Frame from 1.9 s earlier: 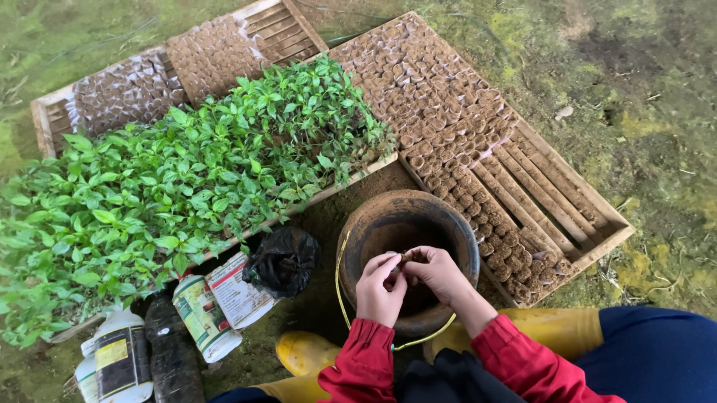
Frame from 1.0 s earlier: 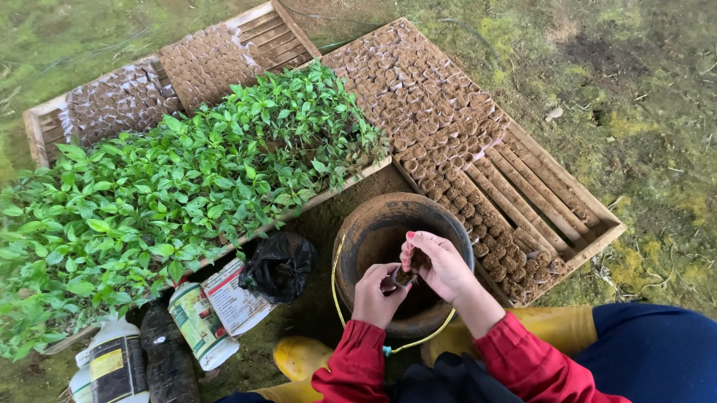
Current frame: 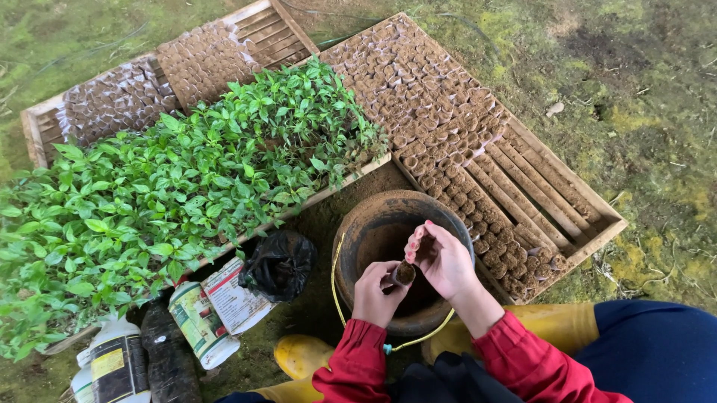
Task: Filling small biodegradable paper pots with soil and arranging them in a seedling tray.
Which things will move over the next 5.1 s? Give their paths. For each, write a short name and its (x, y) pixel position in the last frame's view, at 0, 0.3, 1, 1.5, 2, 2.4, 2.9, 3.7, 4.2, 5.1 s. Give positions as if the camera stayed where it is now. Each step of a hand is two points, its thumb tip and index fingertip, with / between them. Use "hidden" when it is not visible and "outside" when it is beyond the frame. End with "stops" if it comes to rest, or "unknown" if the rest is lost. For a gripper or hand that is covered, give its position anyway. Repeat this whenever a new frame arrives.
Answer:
small soil-filled seedling pot: (403, 273) (402, 275) (400, 273) (395, 274) (397, 273) (396, 272) (384, 272) (389, 265) (390, 266) (395, 266)
left hand: (408, 284)/(404, 266) (407, 285)/(403, 267) (405, 282)/(398, 267) (403, 279)/(397, 266) (406, 283)/(399, 266) (405, 284)/(400, 266) (399, 273)/(388, 260) (400, 268)/(387, 253) (401, 269)/(388, 256) (402, 275)/(394, 257)
right hand: (426, 221)/(416, 235) (417, 226)/(404, 248) (399, 254)/(398, 248) (395, 277)/(398, 259) (403, 275)/(400, 257) (401, 276)/(398, 257) (407, 251)/(405, 247) (399, 291)/(396, 286) (405, 244)/(400, 242) (403, 216)/(401, 230)

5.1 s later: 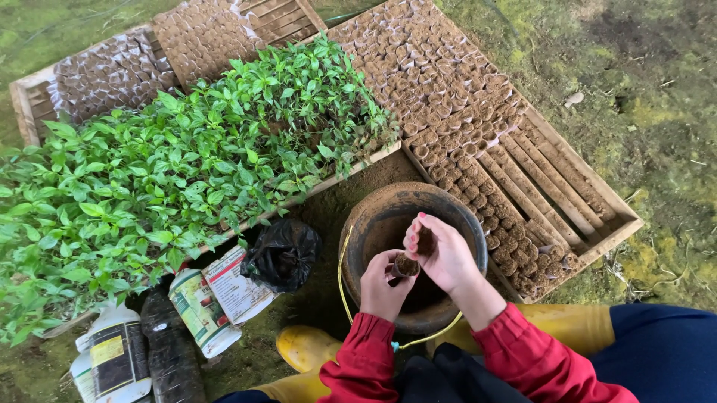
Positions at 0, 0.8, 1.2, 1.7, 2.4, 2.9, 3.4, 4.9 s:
small soil-filled seedling pot: (406, 265) (400, 266) (406, 266) (408, 269) (408, 267) (408, 268) (399, 271) (490, 249)
left hand: (412, 275)/(405, 255) (411, 270)/(403, 255) (415, 272)/(406, 256) (415, 276)/(407, 257) (414, 276)/(407, 256) (414, 276)/(404, 257) (411, 277)/(402, 260) (438, 281)/(438, 256)
right hand: (418, 215)/(414, 230) (398, 266)/(412, 254) (411, 236)/(417, 240) (421, 220)/(419, 251) (438, 217)/(430, 229) (422, 232)/(408, 254) (426, 282)/(387, 252) (492, 267)/(477, 242)

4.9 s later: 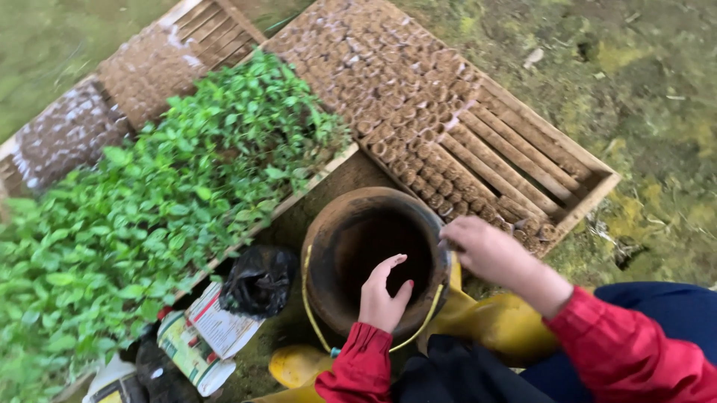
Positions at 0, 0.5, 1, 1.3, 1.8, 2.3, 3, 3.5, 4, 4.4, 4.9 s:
small soil-filled seedling pot: (451, 241) (513, 206) (503, 209) (504, 209) (513, 203) (516, 196) hidden hidden hidden hidden hidden
small translucent seedling pot sleeve: hidden hidden hidden hidden hidden hidden hidden hidden (283, 284) (282, 285) (340, 275)
left hand: (408, 281)/(403, 256) (476, 317)/(473, 324) (491, 346)/(492, 333) (488, 349)/(494, 336) (483, 344)/(488, 337) (477, 322)/(463, 329) (382, 349)/(377, 328) (376, 351)/(372, 337) (352, 354)/(341, 341) (316, 331)/(307, 326) (335, 283)/(330, 267)
right hand: (461, 256)/(442, 234) (519, 219)/(510, 212) (515, 221)/(497, 218) (514, 227)/(498, 225) (529, 218)/(502, 204) (433, 235)/(432, 234) (332, 296)/(323, 290) (306, 287)/(297, 291) (309, 288)/(288, 286) (308, 297)/(289, 288) (366, 286)/(344, 277)

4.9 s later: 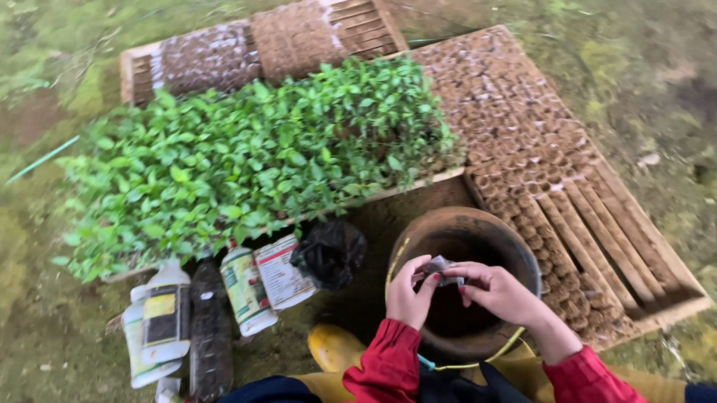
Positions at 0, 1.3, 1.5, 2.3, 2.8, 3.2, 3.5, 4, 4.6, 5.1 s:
small translucent seedling pot sleeve: (439, 270) (452, 274) (451, 277) (454, 278) (454, 278) (444, 280) (438, 278) (423, 276) (436, 279) (437, 287)
left hand: (433, 275)/(431, 259) (438, 272)/(441, 264) (439, 271)/(442, 264) (442, 273)/(445, 266) (444, 276)/(447, 269) (432, 275)/(444, 273) (423, 275)/(437, 269) (432, 290)/(425, 263) (446, 287)/(438, 268) (452, 294)/(447, 275)
right hand: (463, 289)/(443, 273) (484, 274)/(470, 263) (481, 280)/(470, 267) (470, 289)/(462, 279) (464, 285)/(462, 281) (455, 295)/(451, 292) (473, 268)/(466, 267) (448, 312)/(448, 311) (450, 308)/(442, 300) (461, 283)/(452, 274)

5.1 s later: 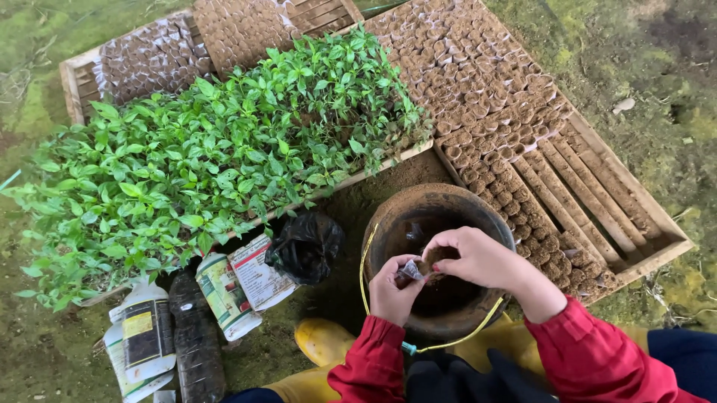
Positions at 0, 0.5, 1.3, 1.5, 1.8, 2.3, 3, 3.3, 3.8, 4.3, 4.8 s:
right hand: (429, 268)/(420, 259) (432, 270)/(427, 272) (452, 257)/(430, 265) (455, 263)/(428, 273) (449, 257)/(416, 259) (430, 273)/(425, 272) (435, 291)/(427, 282) (436, 263)/(431, 253) (420, 261)/(419, 247) (422, 263)/(416, 256) (424, 261)/(421, 260)

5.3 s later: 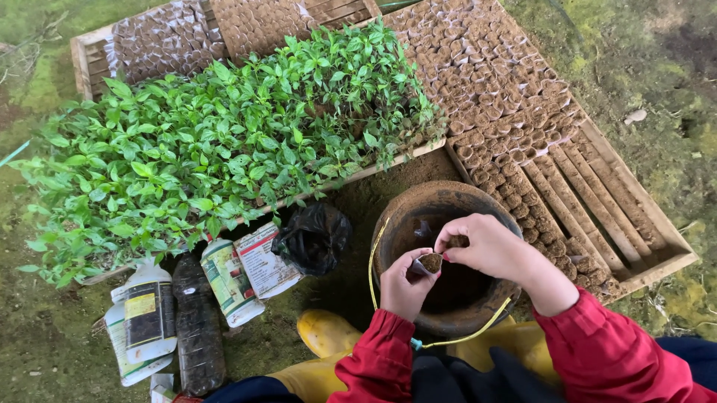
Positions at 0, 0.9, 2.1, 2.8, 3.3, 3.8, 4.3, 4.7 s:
left hand: (440, 273)/(431, 252) (443, 274)/(432, 252) (448, 271)/(438, 249) (435, 270)/(421, 242) (426, 261)/(419, 248) (428, 261)/(422, 247) (435, 268)/(424, 246) (439, 271)/(426, 247)
right hand: (441, 254)/(439, 252) (437, 267)/(431, 263) (433, 266)/(437, 242) (428, 260)/(426, 239) (424, 266)/(422, 260) (436, 284)/(431, 281) (443, 257)/(440, 248) (436, 261)/(425, 252)

